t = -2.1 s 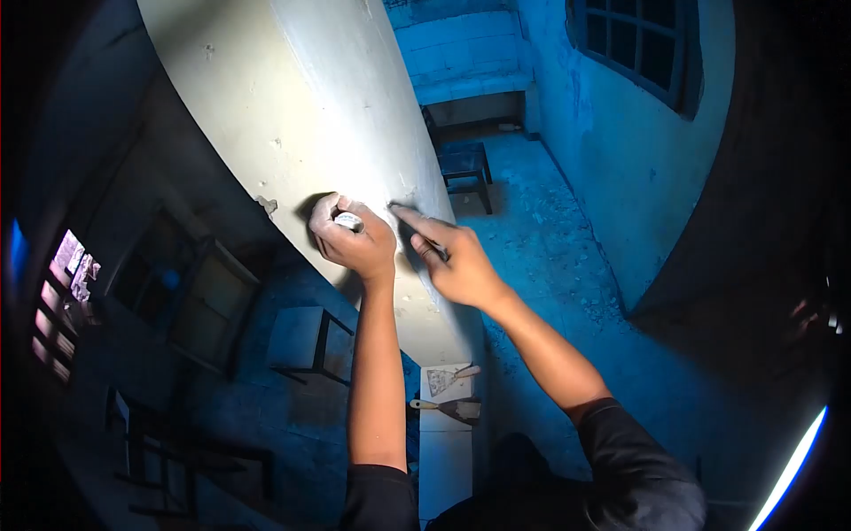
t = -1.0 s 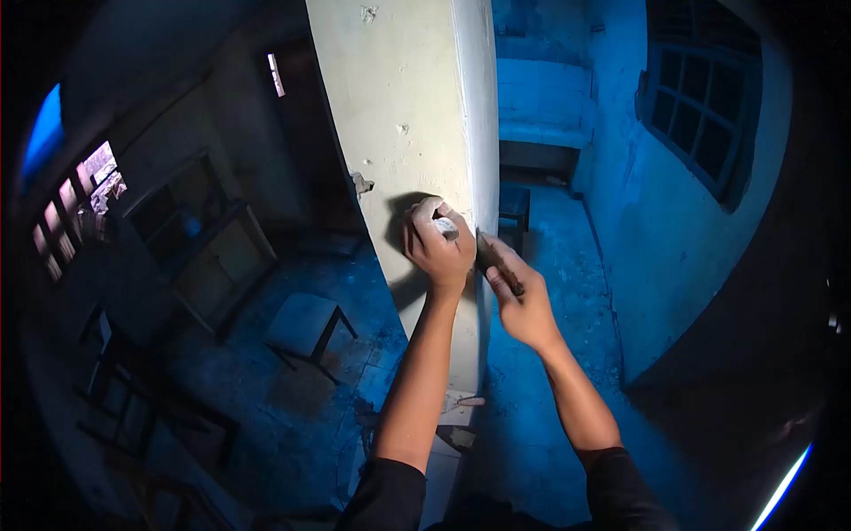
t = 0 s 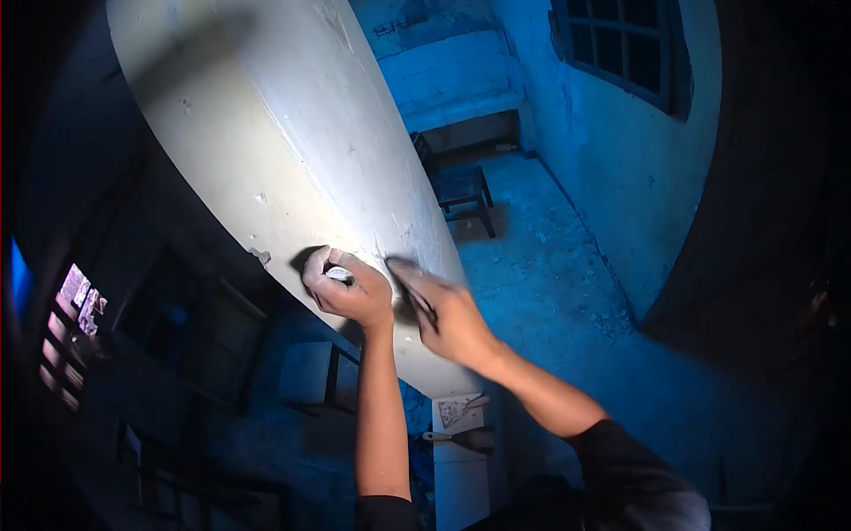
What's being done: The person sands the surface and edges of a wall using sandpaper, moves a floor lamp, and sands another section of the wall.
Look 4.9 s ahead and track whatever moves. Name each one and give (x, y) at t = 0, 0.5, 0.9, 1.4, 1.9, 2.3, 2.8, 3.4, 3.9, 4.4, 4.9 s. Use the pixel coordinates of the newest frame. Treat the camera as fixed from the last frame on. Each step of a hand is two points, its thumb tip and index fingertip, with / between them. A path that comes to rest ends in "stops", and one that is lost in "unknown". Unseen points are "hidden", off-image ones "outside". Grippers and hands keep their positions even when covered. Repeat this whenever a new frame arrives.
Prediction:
dark flat scraper: (411, 285) (414, 289) (405, 260) (418, 293) (413, 273) (423, 301) (423, 277) (429, 280) (428, 276) (427, 283) (424, 269)
left hand: (333, 248)/(325, 248) (333, 250)/(326, 250) (334, 248)/(326, 250) (333, 248)/(326, 249) (334, 250)/(325, 250) (333, 249)/(326, 249) (334, 250)/(326, 249) (334, 249)/(328, 250) (332, 248)/(325, 249) (314, 255)/(310, 258) (317, 239)/(295, 261)
right hand: (421, 298)/(398, 260) (423, 300)/(398, 261) (416, 283)/(392, 243) (433, 305)/(400, 261) (432, 298)/(398, 255) (437, 314)/(407, 273) (441, 305)/(413, 266) (446, 300)/(414, 262) (444, 296)/(418, 254) (442, 313)/(420, 264) (437, 300)/(418, 248)

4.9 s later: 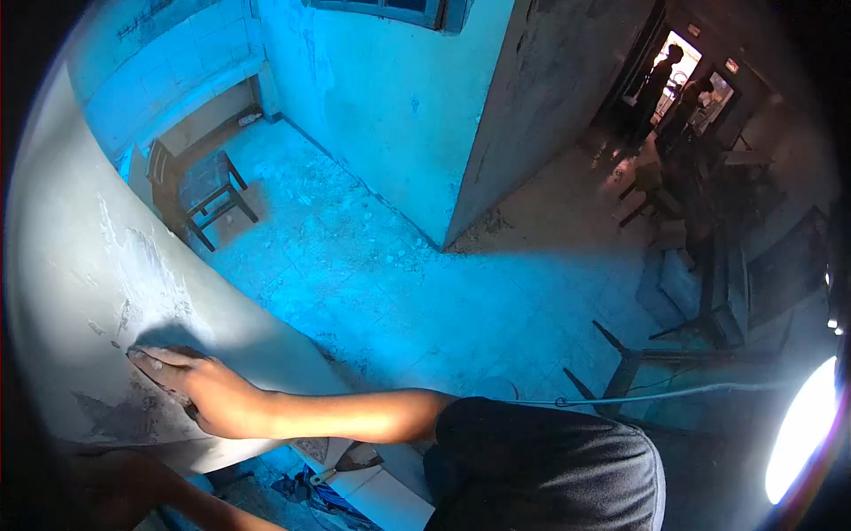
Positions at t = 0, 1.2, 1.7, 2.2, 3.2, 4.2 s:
dark flat scraper: (161, 373) (161, 375) (159, 380) (170, 399) (172, 411) (166, 401)
right hand: (201, 399)/(137, 351) (191, 392)/(133, 356) (180, 390)/(130, 358) (184, 406)/(138, 373) (178, 426)/(143, 390) (183, 412)/(138, 385)

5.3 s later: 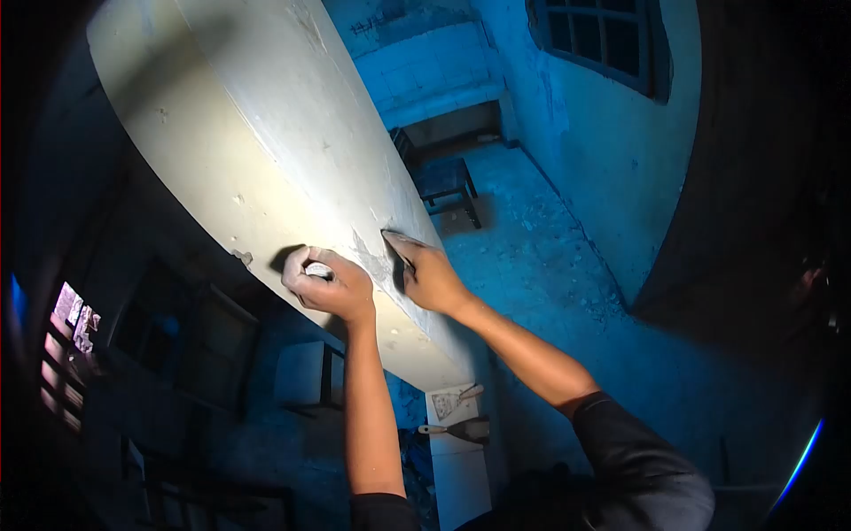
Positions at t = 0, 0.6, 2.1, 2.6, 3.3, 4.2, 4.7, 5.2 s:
dark flat scraper: (398, 252) (395, 241) (399, 240) (407, 280) (403, 262) (404, 273) (398, 232) (401, 248)
right hand: (411, 270)/(388, 235) (407, 256)/(388, 224) (410, 263)/(384, 228) (423, 291)/(389, 254) (414, 272)/(386, 235) (420, 288)/(390, 251) (409, 249)/(384, 216) (421, 272)/(389, 238)

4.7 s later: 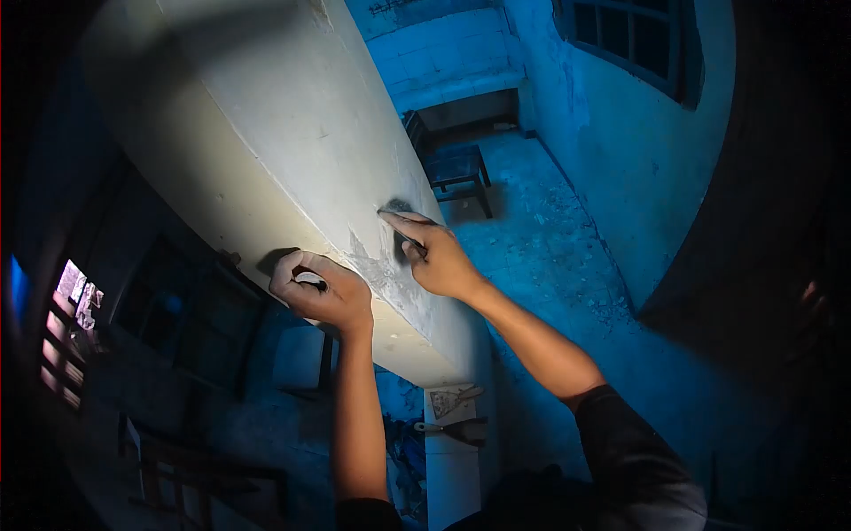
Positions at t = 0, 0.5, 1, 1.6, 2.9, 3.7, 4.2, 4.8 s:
dark flat scraper: (403, 232) (405, 251) (413, 284) (405, 250) (399, 273) (409, 302) (401, 243) (408, 292)
right hand: (414, 251)/(388, 215) (426, 279)/(392, 239) (424, 289)/(396, 253) (422, 269)/(392, 229) (409, 287)/(385, 250) (419, 303)/(391, 267) (417, 269)/(385, 232) (422, 295)/(390, 256)

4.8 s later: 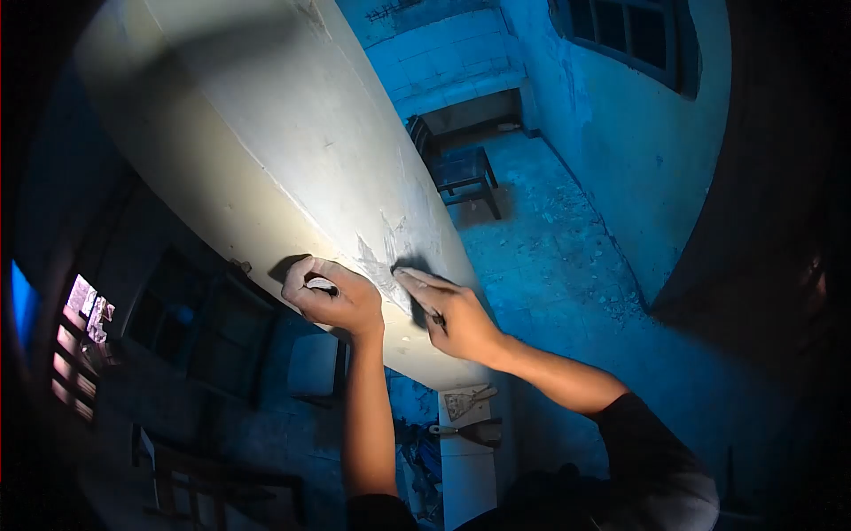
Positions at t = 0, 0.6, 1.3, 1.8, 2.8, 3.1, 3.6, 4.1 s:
dark flat scraper: (418, 295) (401, 234) (407, 257) (416, 292) (407, 230) (401, 208) (426, 314) (413, 293)
right hand: (431, 297)/(398, 261) (416, 259)/(388, 221) (424, 279)/(388, 239) (431, 298)/(396, 259) (422, 248)/(388, 215) (414, 229)/(385, 200) (454, 328)/(405, 299) (431, 303)/(391, 264)

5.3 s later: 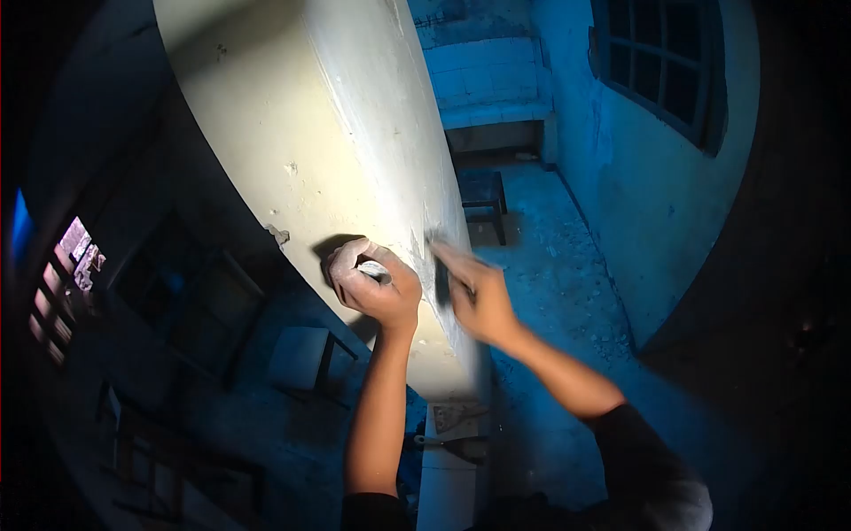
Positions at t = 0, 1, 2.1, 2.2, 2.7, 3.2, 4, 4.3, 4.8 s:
dark flat scraper: (451, 265) (459, 298) (464, 296) (458, 259) (461, 282) (457, 253) (455, 247) (463, 278) (459, 210)
right hand: (463, 278)/(437, 237) (465, 311)/(451, 275) (469, 305)/(452, 268) (465, 282)/(449, 245) (468, 284)/(449, 250) (468, 276)/(449, 242) (467, 263)/(446, 234) (469, 280)/(449, 250) (465, 222)/(454, 203)

